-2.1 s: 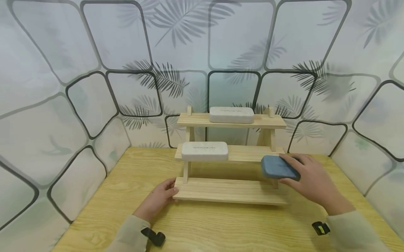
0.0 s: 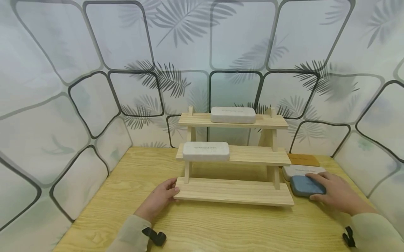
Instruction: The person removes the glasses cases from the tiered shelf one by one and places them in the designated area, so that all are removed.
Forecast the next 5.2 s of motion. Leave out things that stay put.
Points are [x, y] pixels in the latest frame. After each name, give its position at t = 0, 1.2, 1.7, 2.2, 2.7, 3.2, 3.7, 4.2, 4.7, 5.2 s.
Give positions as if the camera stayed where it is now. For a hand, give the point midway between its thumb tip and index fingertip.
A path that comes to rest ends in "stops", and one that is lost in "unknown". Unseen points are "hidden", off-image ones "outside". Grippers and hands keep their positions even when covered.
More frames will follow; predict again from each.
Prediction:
right hand: [306, 186] [303, 184] [303, 183] [300, 179] [300, 169] [289, 164] [276, 161] [258, 160] [241, 158] [230, 156]

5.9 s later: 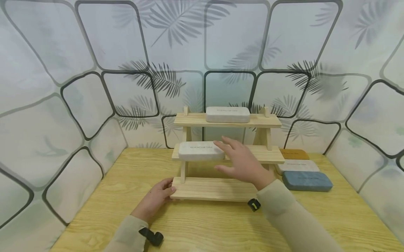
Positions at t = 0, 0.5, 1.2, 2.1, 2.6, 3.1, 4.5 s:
white glasses case: [201, 150] [201, 150] [201, 150] [201, 151] [201, 151] [202, 152] [209, 162]
right hand: [214, 154] [207, 152] [200, 148] [196, 151] [196, 151] [197, 152] [205, 162]

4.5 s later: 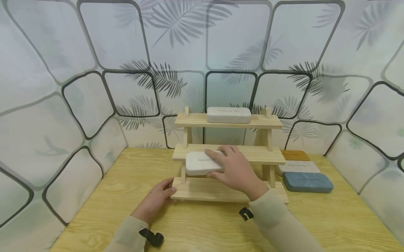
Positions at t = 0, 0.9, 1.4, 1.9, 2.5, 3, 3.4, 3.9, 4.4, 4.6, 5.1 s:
white glasses case: [210, 162] [236, 167] [256, 169] [281, 172] [303, 183] [314, 189] [317, 192] [316, 197] stops
right hand: [206, 163] [233, 168] [254, 171] [278, 175] [299, 186] [310, 189] [314, 192] [312, 198] [311, 198] [311, 198] [307, 190]

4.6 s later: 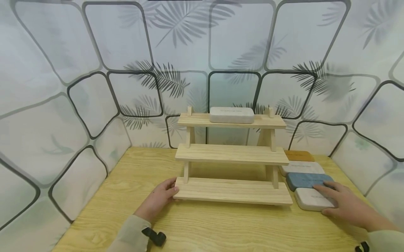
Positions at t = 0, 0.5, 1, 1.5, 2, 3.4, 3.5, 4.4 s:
right hand: [315, 199] [311, 191] [302, 177] [290, 163] [274, 150] [257, 137] [256, 136] [244, 127]

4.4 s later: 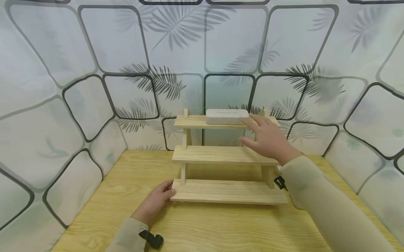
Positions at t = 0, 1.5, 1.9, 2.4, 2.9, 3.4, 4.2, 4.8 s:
right hand: [240, 128] [226, 112] [223, 112] [222, 114] unknown

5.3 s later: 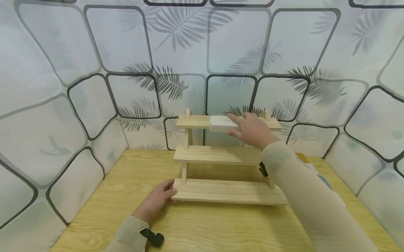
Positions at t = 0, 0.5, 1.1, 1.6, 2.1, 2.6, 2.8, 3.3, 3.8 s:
white glasses case: [232, 124] [233, 132] [243, 144] [252, 154] [270, 164] [292, 174] [295, 181] [305, 197] [321, 208]
right hand: [227, 124] [229, 133] [239, 145] [249, 155] [268, 164] [289, 174] [292, 182] [300, 198] [317, 210]

